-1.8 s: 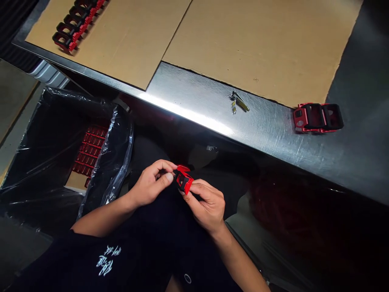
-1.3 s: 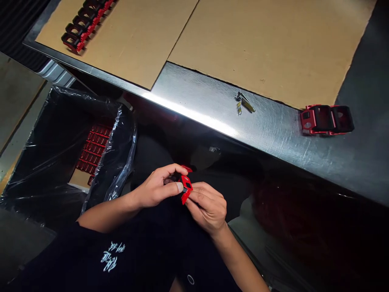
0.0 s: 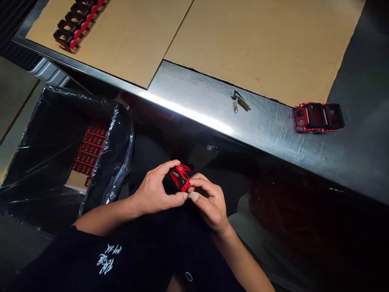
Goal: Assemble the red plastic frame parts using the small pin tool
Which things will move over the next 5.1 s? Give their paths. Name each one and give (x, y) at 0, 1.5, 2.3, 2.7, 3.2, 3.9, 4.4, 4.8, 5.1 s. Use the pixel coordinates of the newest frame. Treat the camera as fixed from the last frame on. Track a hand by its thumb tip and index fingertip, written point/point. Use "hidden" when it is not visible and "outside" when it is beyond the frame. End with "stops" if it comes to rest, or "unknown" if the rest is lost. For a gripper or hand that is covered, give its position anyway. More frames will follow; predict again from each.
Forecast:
red and black plastic frame part: (180, 178) (177, 178) (180, 185) (183, 186) (184, 189) (184, 187) (178, 183) (170, 179) (171, 177)
metal nail clipper with yellow lever: (239, 100) (239, 100) (239, 100) (239, 100) (239, 100) (239, 100) (239, 100) (248, 111) (221, 177)
left hand: (184, 192)/(180, 162) (184, 192)/(178, 163) (176, 197)/(186, 172) (177, 194)/(189, 171) (178, 197)/(191, 169) (182, 197)/(186, 159) (179, 203)/(185, 166) (173, 206)/(173, 162) (173, 200)/(175, 162)
right hand: (187, 191)/(182, 187) (193, 179)/(185, 192) (191, 185)/(183, 188) (191, 182)/(185, 190) (192, 182)/(186, 188) (190, 178)/(181, 180) (221, 139)/(225, 138) (244, 117)/(249, 116) (227, 179)/(223, 171)

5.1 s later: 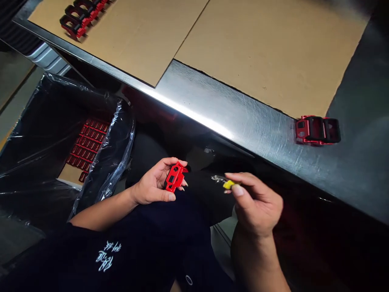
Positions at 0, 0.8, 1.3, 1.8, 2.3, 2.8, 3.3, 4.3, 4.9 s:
red and black plastic frame part: (174, 178) (185, 179) (180, 192) (182, 197) (181, 194) (182, 194) (181, 194) (178, 193) (166, 178)
metal nail clipper with yellow lever: (225, 182) (192, 191) (170, 216) (193, 208) (190, 207) (190, 207) (190, 208) (185, 208) (235, 151)
left hand: (175, 202)/(179, 163) (173, 195)/(187, 172) (173, 205)/(185, 182) (180, 216)/(191, 183) (179, 218)/(188, 180) (179, 220)/(189, 179) (178, 222)/(187, 178) (175, 219)/(186, 177) (167, 204)/(167, 164)
right hand: (230, 184)/(227, 176) (190, 195)/(189, 185) (174, 220)/(171, 212) (191, 215)/(189, 215) (185, 217)/(187, 216) (187, 216)/(187, 214) (188, 216)/(188, 215) (185, 214)/(181, 211) (230, 156)/(238, 160)

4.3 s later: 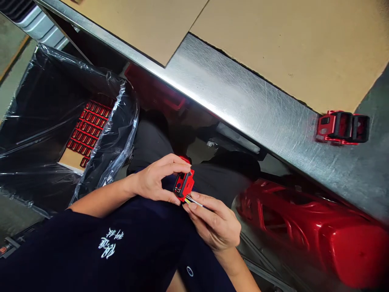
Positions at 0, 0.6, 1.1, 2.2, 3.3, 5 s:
red and black plastic frame part: (184, 185) (173, 169) (175, 175) (182, 177) (189, 171) (76, 162)
metal nail clipper with yellow lever: (193, 201) (251, 144) (270, 100) stops
left hand: (179, 210)/(194, 169) (172, 195)/(174, 154) (177, 200)/(178, 156) (180, 201)/(186, 159) (178, 184)/(187, 156) (79, 155)/(76, 155)
right hand: (189, 206)/(188, 204) (244, 149)/(252, 154) (262, 126)/(267, 126) (187, 188)/(180, 182) (190, 182)/(192, 175) (173, 160)/(181, 156)

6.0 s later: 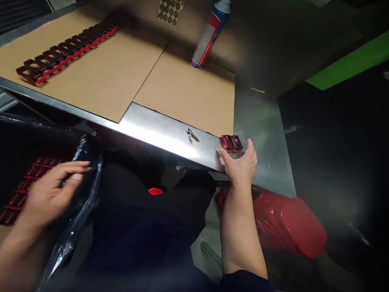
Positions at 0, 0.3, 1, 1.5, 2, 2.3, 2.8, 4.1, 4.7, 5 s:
red and black plastic frame part: (226, 144) (225, 149) (146, 209) (136, 216) (137, 225) (137, 227) (139, 215) (134, 229) (138, 228) (141, 203)
red and black plastic frame part: (236, 144) (235, 150) (156, 207) (158, 207) (157, 207) (156, 206) (156, 205) (150, 204) (154, 203) (154, 198)
left hand: (93, 175)/(97, 172) (162, 193)/(164, 182) (152, 201)/(157, 194) (147, 203)/(146, 202) (151, 206)/(150, 209) (151, 207)/(152, 210) (153, 214)/(154, 208) (142, 209)/(161, 208) (149, 208)/(159, 201) (157, 206)/(150, 201)
right hand: (219, 149)/(246, 139) (215, 152)/(240, 142) (143, 227)/(155, 187) (146, 221)/(158, 188) (145, 221)/(156, 188) (146, 218)/(156, 188) (147, 219)/(155, 188) (143, 215)/(150, 186) (146, 221)/(154, 190) (150, 217)/(153, 200)

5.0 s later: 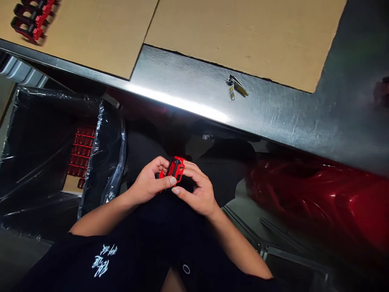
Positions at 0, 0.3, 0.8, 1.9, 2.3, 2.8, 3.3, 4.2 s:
red and black plastic frame part: (162, 174) (160, 176) (162, 177) (161, 189) (158, 178) (159, 181) (162, 184) (162, 189)
red and black plastic frame part: (176, 170) (177, 172) (179, 174) (180, 177) (181, 171) (177, 174) (176, 175) (179, 182)
left hand: (179, 179)/(171, 172) (179, 182)/(172, 173) (179, 183)/(175, 172) (170, 173)/(175, 168) (171, 179)/(175, 164) (178, 186)/(174, 162) (182, 194)/(177, 160) (177, 196)/(180, 161)
right hand: (172, 188)/(175, 171) (174, 187)/(176, 176) (186, 181)/(178, 173) (184, 177)/(179, 177) (182, 181)/(177, 179) (180, 183)/(173, 183) (179, 185)/(172, 182) (190, 177)/(182, 173)

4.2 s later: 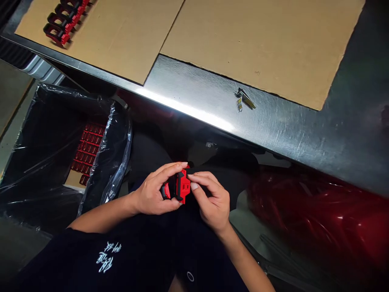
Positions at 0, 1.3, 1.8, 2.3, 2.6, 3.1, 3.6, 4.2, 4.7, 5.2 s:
metal nail clipper with yellow lever: (244, 98) (244, 98) (244, 98) (244, 98) (244, 98) (244, 98) (244, 98) (244, 98) (244, 100) (258, 104)
left hand: (179, 199)/(186, 165) (177, 189)/(185, 169) (175, 190)/(179, 175) (175, 191)/(180, 176) (176, 193)/(186, 174) (179, 192)/(183, 180) (186, 206)/(188, 175) (182, 206)/(187, 170) (180, 202)/(179, 165) (181, 202)/(181, 165)
right hand: (193, 182)/(187, 177) (189, 191)/(186, 181) (192, 193)/(189, 180) (186, 199)/(187, 195) (183, 200)/(185, 200) (188, 198)/(191, 196) (198, 185)/(192, 182) (194, 178)/(187, 180) (240, 114)/(260, 102) (255, 112)/(262, 108)

